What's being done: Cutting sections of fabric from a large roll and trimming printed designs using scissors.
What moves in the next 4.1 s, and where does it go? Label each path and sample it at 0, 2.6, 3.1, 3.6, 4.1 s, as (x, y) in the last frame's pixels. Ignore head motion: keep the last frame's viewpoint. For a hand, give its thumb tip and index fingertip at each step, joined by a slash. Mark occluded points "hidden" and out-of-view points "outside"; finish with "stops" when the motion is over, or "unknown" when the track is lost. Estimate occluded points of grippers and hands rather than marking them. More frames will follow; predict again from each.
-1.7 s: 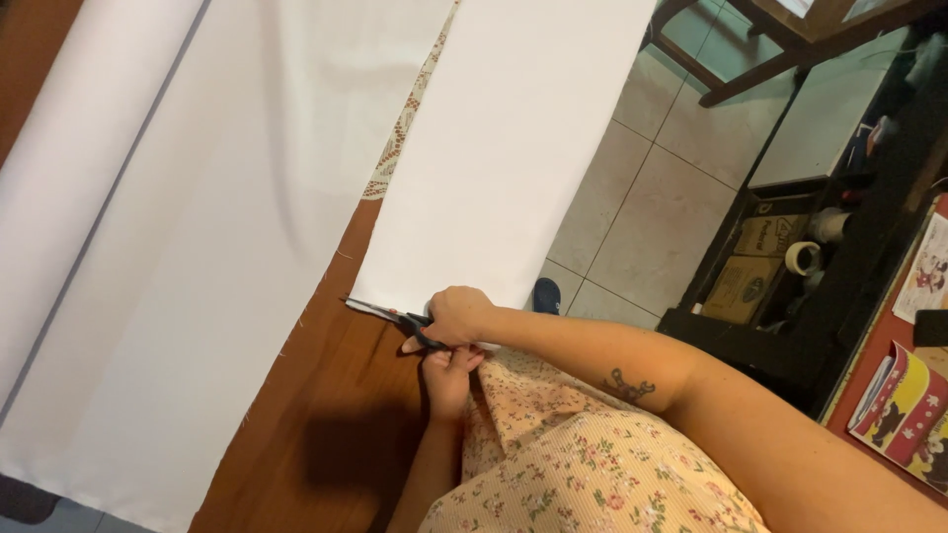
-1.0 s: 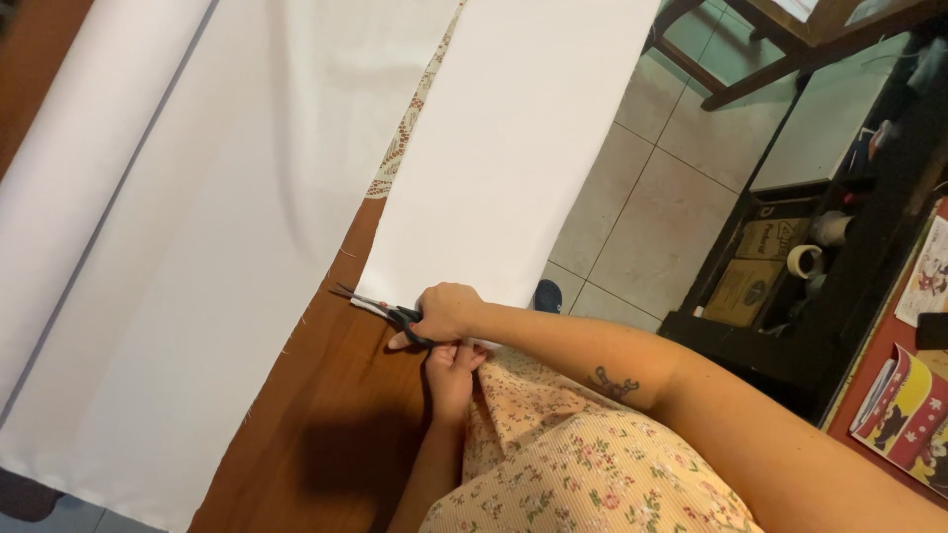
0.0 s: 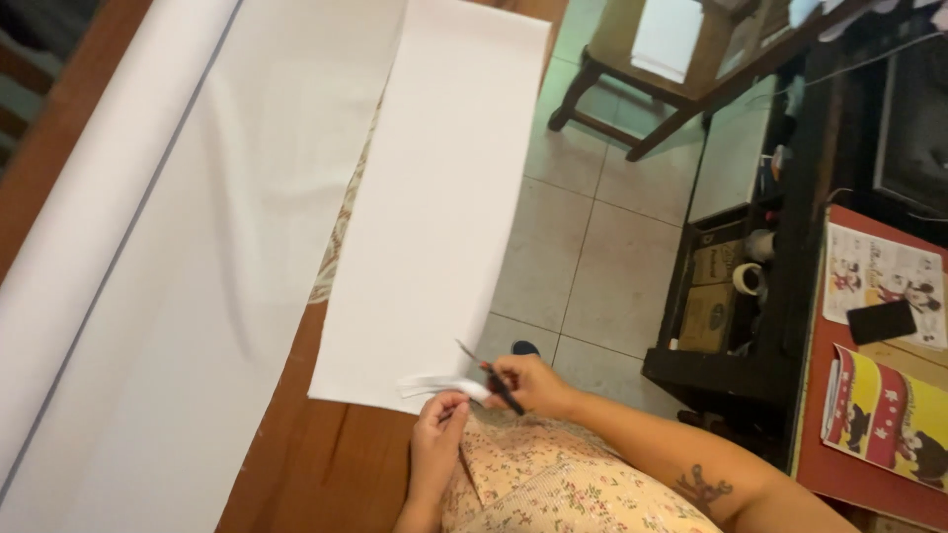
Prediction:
black-handled scissors: (492, 376) hidden hidden hidden outside

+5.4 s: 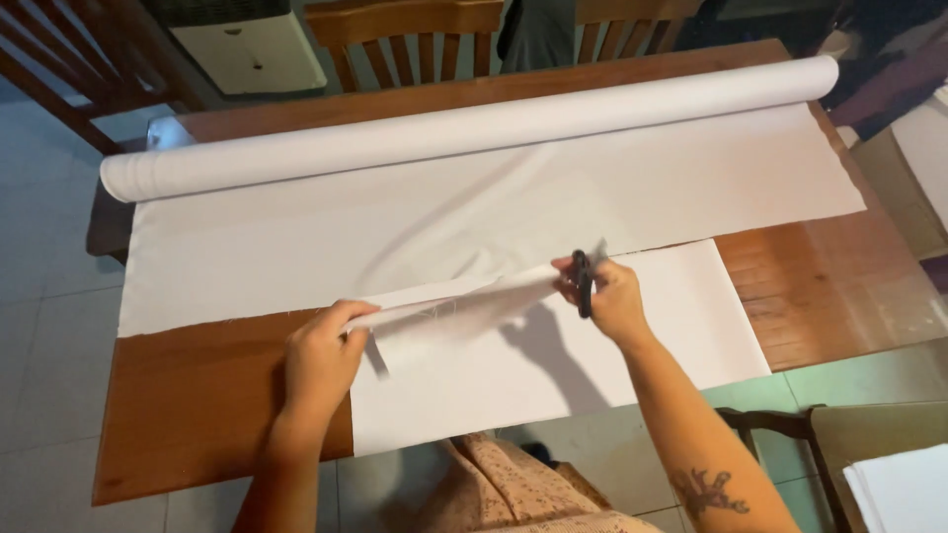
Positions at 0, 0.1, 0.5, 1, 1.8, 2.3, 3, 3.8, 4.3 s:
black-handled scissors: (585, 277) (573, 308) (489, 363) (531, 347) (503, 360) (501, 365) (506, 361) (530, 357) (570, 492)
pink capybara print fabric square: (459, 311) (443, 306) (427, 342) (428, 343) (426, 349) (426, 349) (427, 350) (425, 342) (425, 342)
left hand: (357, 325)/(372, 313) (330, 362)/(358, 333) (363, 420)/(376, 396) (354, 405)/(354, 402) (363, 414)/(356, 415) (361, 411)/(354, 414) (362, 413)/(355, 414) (387, 369)/(373, 342) (475, 354)/(470, 318)
right hand: (550, 290)/(559, 269) (549, 312)/(550, 292) (517, 370)/(508, 359) (514, 365)/(528, 376) (518, 392)/(520, 388) (518, 398)/(517, 391) (518, 393)/(519, 387) (515, 380)/(532, 383) (548, 492)/(560, 505)

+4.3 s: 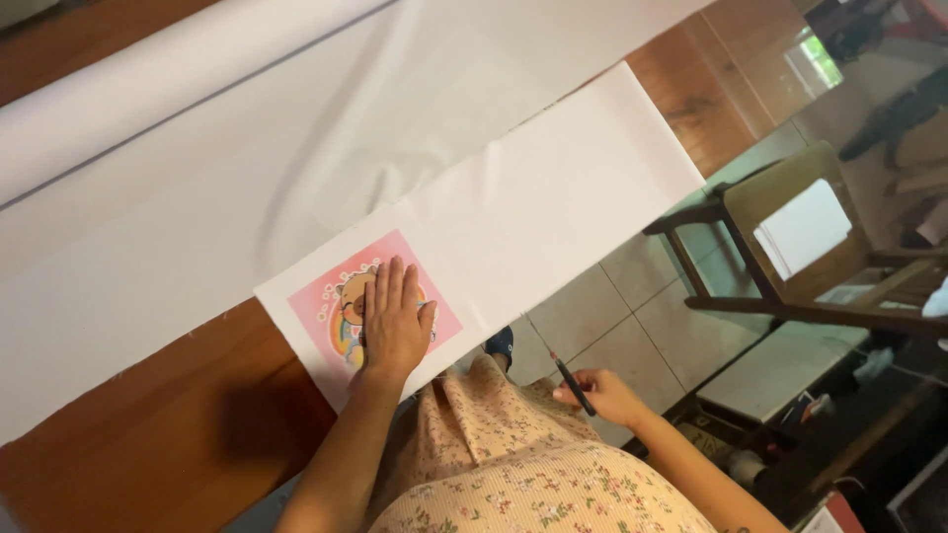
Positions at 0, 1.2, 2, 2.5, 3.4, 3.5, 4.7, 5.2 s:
black-handled scissors: (570, 382) (518, 370) (511, 370) (506, 364) (508, 360) (508, 358) (499, 349) (497, 344)
left hand: (433, 300)/(412, 266) (455, 309)/(447, 275) stops
right hand: (553, 393)/(565, 396) (508, 396)/(528, 401) (501, 390)/(527, 405) (498, 388)/(523, 399) (515, 381)/(523, 394) (513, 381)/(524, 395) (509, 380)/(514, 385) (505, 374)/(511, 382)

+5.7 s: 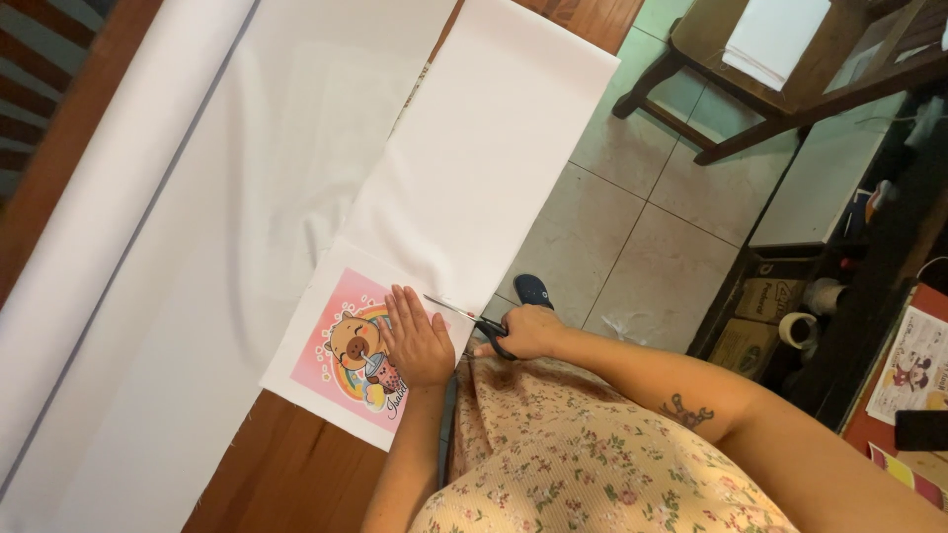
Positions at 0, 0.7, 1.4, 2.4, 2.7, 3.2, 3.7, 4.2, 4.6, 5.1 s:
black-handled scissors: (480, 323) (477, 321) (474, 320) (462, 314) (462, 314) (458, 313) (455, 310) (453, 313) (452, 312) (444, 309)
left hand: (437, 314)/(408, 288) (437, 313)/(408, 289) (437, 314)/(407, 288) (437, 314)/(407, 289) (437, 314)/(406, 290) (437, 314)/(406, 290) (439, 314)/(407, 290) (471, 349)/(454, 320) (494, 352)/(479, 320) (485, 345)/(477, 310)
right hand: (496, 343)/(510, 348) (492, 345)/(507, 346) (491, 343)/(507, 346) (467, 342)/(498, 344) (461, 345)/(498, 350) (475, 335)/(492, 346) (475, 334)/(487, 344) (470, 334)/(482, 349) (472, 339)/(485, 342) (458, 334)/(474, 346)

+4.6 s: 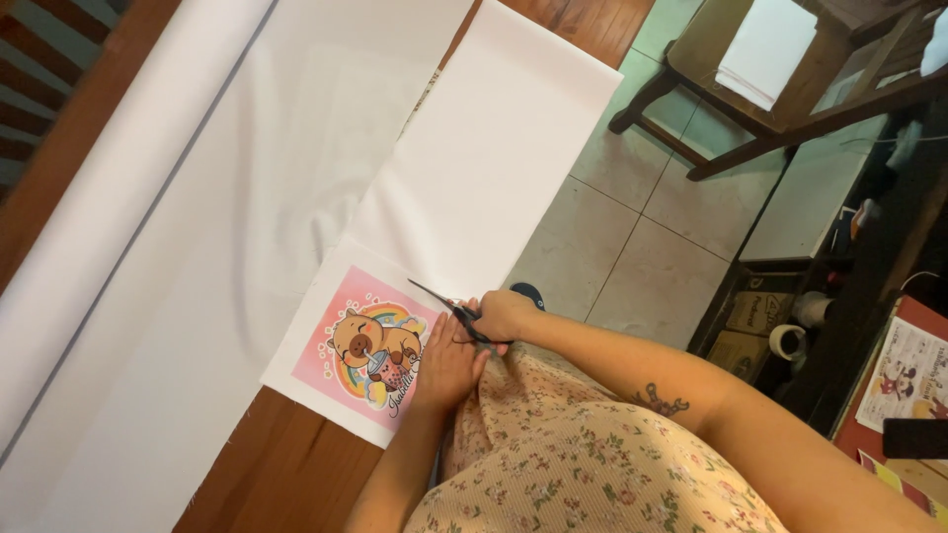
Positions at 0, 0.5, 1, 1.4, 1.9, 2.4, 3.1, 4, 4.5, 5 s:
black-handled scissors: (455, 309) (448, 305) (449, 304) (442, 301) (435, 297) (432, 296) (422, 288) (412, 282) (404, 276) (397, 272)
left hand: (494, 352)/(480, 320) (486, 344)/(478, 309) (484, 341)/(481, 310) (492, 336)/(486, 334) (478, 338)/(475, 335) stops
right hand: (475, 337)/(487, 341) (462, 330)/(477, 342) (459, 327)/(474, 339) (453, 326)/(474, 334) (443, 327)/(463, 330) (446, 324)/(463, 329) (427, 317)/(451, 316) (423, 313)/(442, 313) (415, 307)/(435, 308) (407, 301)/(426, 302)

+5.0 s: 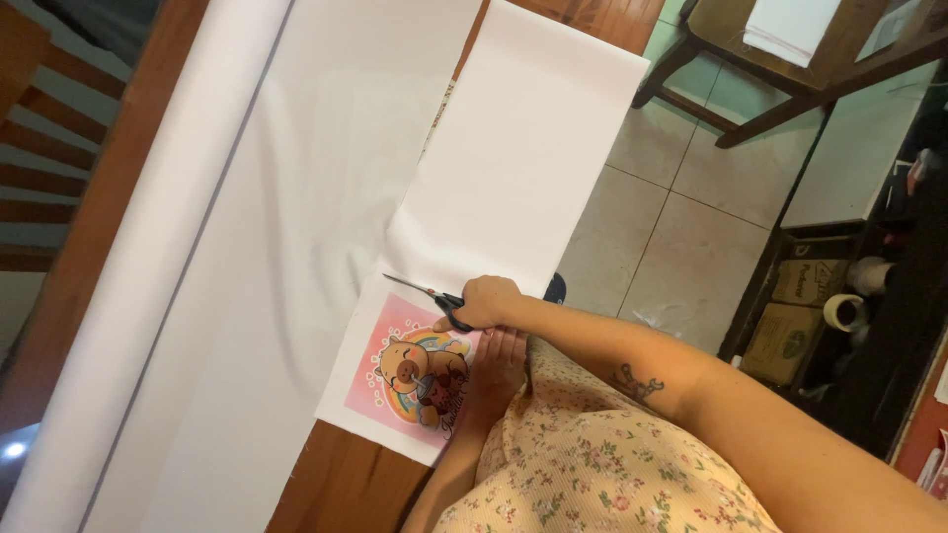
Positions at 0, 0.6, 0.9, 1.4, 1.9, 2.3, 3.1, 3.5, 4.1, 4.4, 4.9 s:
black-handled scissors: (438, 298) (432, 294) (430, 293) (424, 291) (416, 287) (407, 282) (398, 281) (397, 281) (393, 280) (393, 279) (466, 274)
left hand: (521, 352)/(524, 329) (521, 352)/(526, 326) (522, 354)/(526, 330) (522, 355)/(527, 330) (523, 355)/(527, 332) (524, 353)/(527, 330) (524, 352)/(526, 330) (524, 353)/(528, 330) (524, 350)/(527, 331) (526, 348)/(528, 328) (465, 353)/(441, 332)
right hand: (452, 327)/(471, 324) (444, 317)/(463, 323) (442, 316)/(463, 324) (439, 313)/(457, 320) (431, 310)/(450, 314) (418, 306)/(442, 311) (409, 307)/(432, 312) (408, 306)/(432, 304) (402, 307)/(428, 308) (404, 303)/(426, 307) (489, 302)/(498, 289)

